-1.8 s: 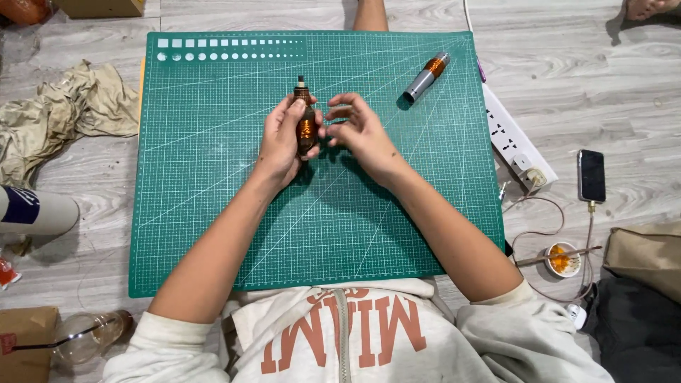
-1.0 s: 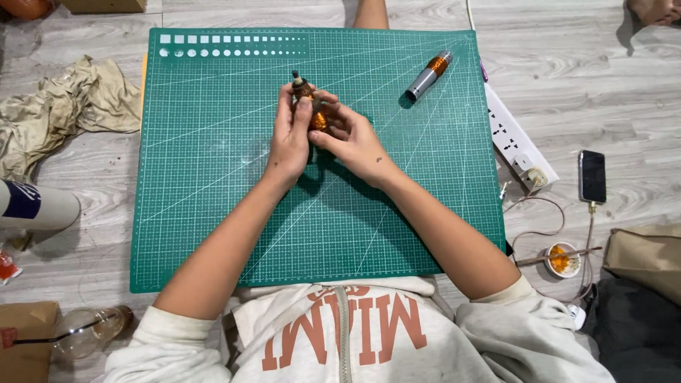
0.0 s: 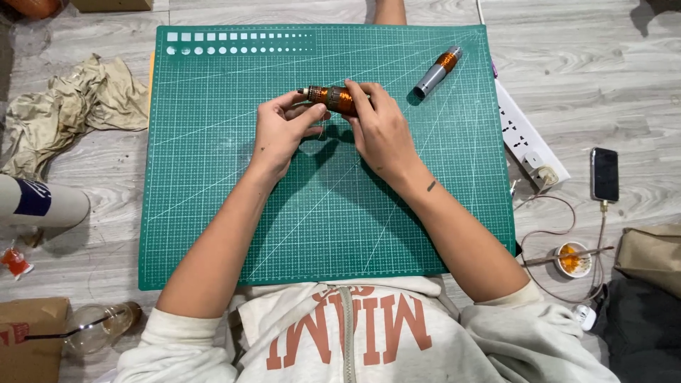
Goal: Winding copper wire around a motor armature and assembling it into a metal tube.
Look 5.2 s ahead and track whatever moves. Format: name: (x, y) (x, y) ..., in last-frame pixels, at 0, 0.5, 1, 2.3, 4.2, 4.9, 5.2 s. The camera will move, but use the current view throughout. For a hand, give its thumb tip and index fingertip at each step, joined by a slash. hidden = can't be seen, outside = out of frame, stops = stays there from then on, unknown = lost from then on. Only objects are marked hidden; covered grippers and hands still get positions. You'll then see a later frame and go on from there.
copper-wound motor armature: (339, 100) (342, 103) (350, 128) (346, 135) stops
green cutting mat: (326, 153) (326, 153) (326, 153) (317, 138) (337, 187) (340, 144) (330, 149)
left hand: (325, 106)/(319, 94) (323, 111)/(322, 106) (314, 114)/(322, 110) (93, 195)/(91, 173) (193, 339)/(192, 339) (140, 282)/(140, 277) (151, 206)/(131, 194)
right hand: (348, 113)/(349, 79) (342, 120)/(343, 86) (353, 141)/(345, 114) (472, 173)/(490, 145) (457, 372)/(459, 370) (541, 256)/(532, 248) (513, 171)/(507, 148)

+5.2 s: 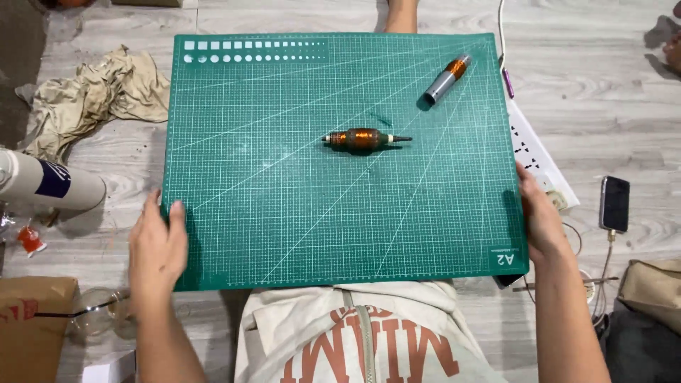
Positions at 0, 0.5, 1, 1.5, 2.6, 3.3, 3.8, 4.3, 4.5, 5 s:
green cutting mat: (340, 155) (335, 166) (335, 169) (321, 157) (316, 151) (319, 147) (316, 148) (321, 147) (323, 147) (340, 165)
smartphone with lit screen: (509, 281) (509, 281) (509, 281) (509, 281) (509, 281) (509, 281) (522, 224) (525, 226) (526, 235) (526, 235)
thin brown stick: (584, 282) (584, 282) (578, 264) (572, 249) (569, 259) (579, 275) stops
left hand: (171, 205)/(151, 192) (169, 209)/(150, 199) (205, 200)/(173, 174) (210, 195)/(184, 172) (202, 199)/(179, 176) (202, 196)/(181, 171) (194, 197)/(173, 175) unknown
right hand: (520, 187)/(514, 163) (496, 205)/(503, 173) (524, 227)/(525, 213) (496, 263)/(503, 238) (553, 280)/(552, 287) (518, 253)/(534, 241) (485, 239)/(518, 240) (501, 234)/(525, 242) (562, 238)/(553, 251) (654, 193)/(613, 207)

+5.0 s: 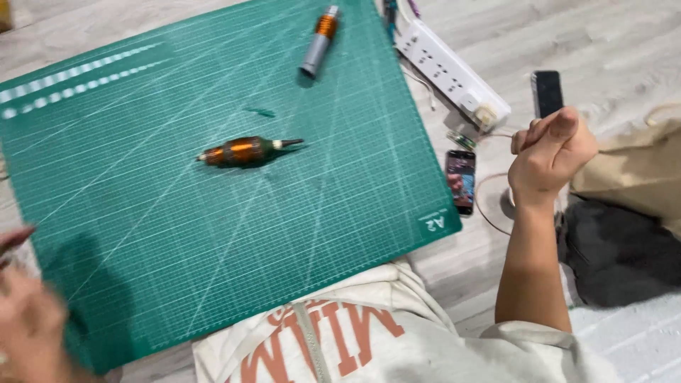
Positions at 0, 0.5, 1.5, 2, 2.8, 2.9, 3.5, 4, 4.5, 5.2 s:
copper-wound motor armature: (246, 151) (254, 156) (255, 157) (252, 150) (231, 144) (228, 141) (203, 128) (229, 137) (236, 134) (242, 133)
left hand: (31, 271)/(34, 239) (228, 191)/(224, 136) (246, 177)/(237, 147) (239, 178)/(227, 132) (220, 168)/(230, 143) (217, 163)/(226, 142) (190, 136)/(191, 122) (216, 142)/(219, 137) (208, 150)/(217, 133) (214, 151)/(221, 133)
right hand: (573, 117)/(539, 140) (261, 157)/(249, 145) (260, 179)/(225, 145) (257, 166)/(229, 127) (240, 142)/(239, 137) (235, 150)/(233, 137) (216, 179)/(213, 175) (232, 148)/(223, 146) (240, 130)/(229, 131) (239, 137)/(226, 139)

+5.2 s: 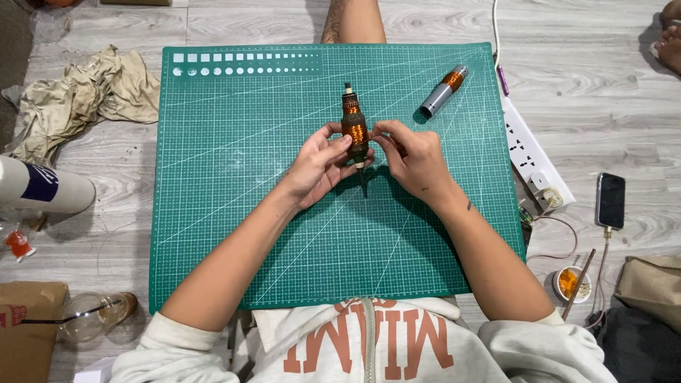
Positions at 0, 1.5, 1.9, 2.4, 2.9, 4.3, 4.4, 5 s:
left hand: (345, 137)/(350, 126) (354, 141)/(334, 118) (353, 140)/(332, 116) (356, 146)/(334, 120) (356, 144)/(336, 121) (351, 141)/(334, 119) (351, 140)/(334, 119) (353, 141)/(337, 124)
right hand: (378, 132)/(371, 130) (367, 137)/(364, 133) (367, 136)/(366, 137) (365, 138)/(363, 140) stops

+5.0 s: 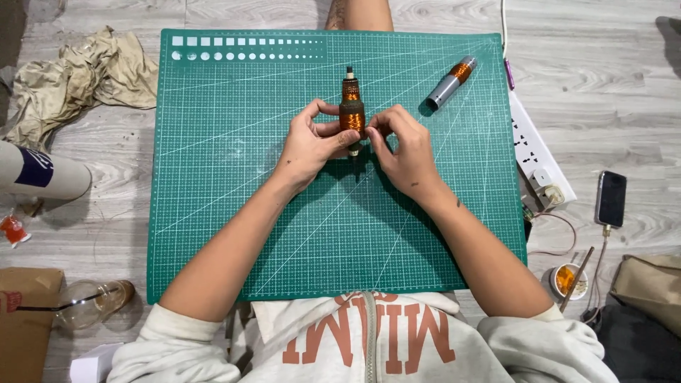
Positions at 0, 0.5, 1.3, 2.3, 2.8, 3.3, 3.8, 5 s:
copper-wound motor armature: (352, 118) (354, 120) (341, 110) (358, 148) (369, 135) (377, 129) (369, 140) (437, 123)
left hand: (360, 132)/(344, 114) (362, 137)/(342, 113) (351, 128)/(328, 104) (355, 158)/(357, 136) (323, 116)/(323, 120) (224, 81)/(213, 55) (346, 146)/(352, 120) (229, 116)/(235, 115)
right hand: (369, 125)/(370, 130) (367, 126)/(368, 126) (354, 162)/(357, 162) (363, 157)/(355, 124) (365, 147)/(367, 119) (376, 140)/(380, 114) (374, 152)/(374, 125) (425, 136)/(426, 95)

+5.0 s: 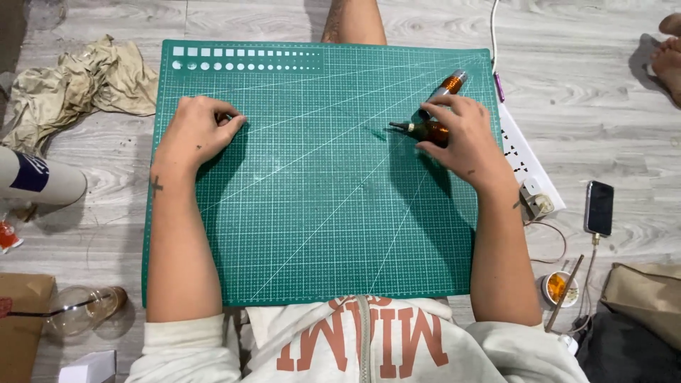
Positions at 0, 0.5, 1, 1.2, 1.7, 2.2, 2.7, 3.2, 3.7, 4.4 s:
copper-wound motor armature: (434, 132) (439, 160) stops
left hand: (233, 123)/(238, 122) (252, 141)/(259, 143) (235, 118)/(240, 114) (275, 123)/(295, 102) (312, 163)/(312, 173) (194, 126)/(193, 126) (168, 138)/(175, 139) (315, 175)/(316, 177) (302, 159)/(305, 164) (395, 107)/(413, 105)
right hand: (423, 144)/(423, 106) (342, 164)/(329, 120) (338, 195)/(325, 177) (332, 177)/(332, 181) (337, 169)/(338, 172) (335, 168)/(329, 168) (340, 176)/(323, 158) (319, 184)/(304, 157) (327, 172)/(309, 167) (328, 222)/(313, 236)

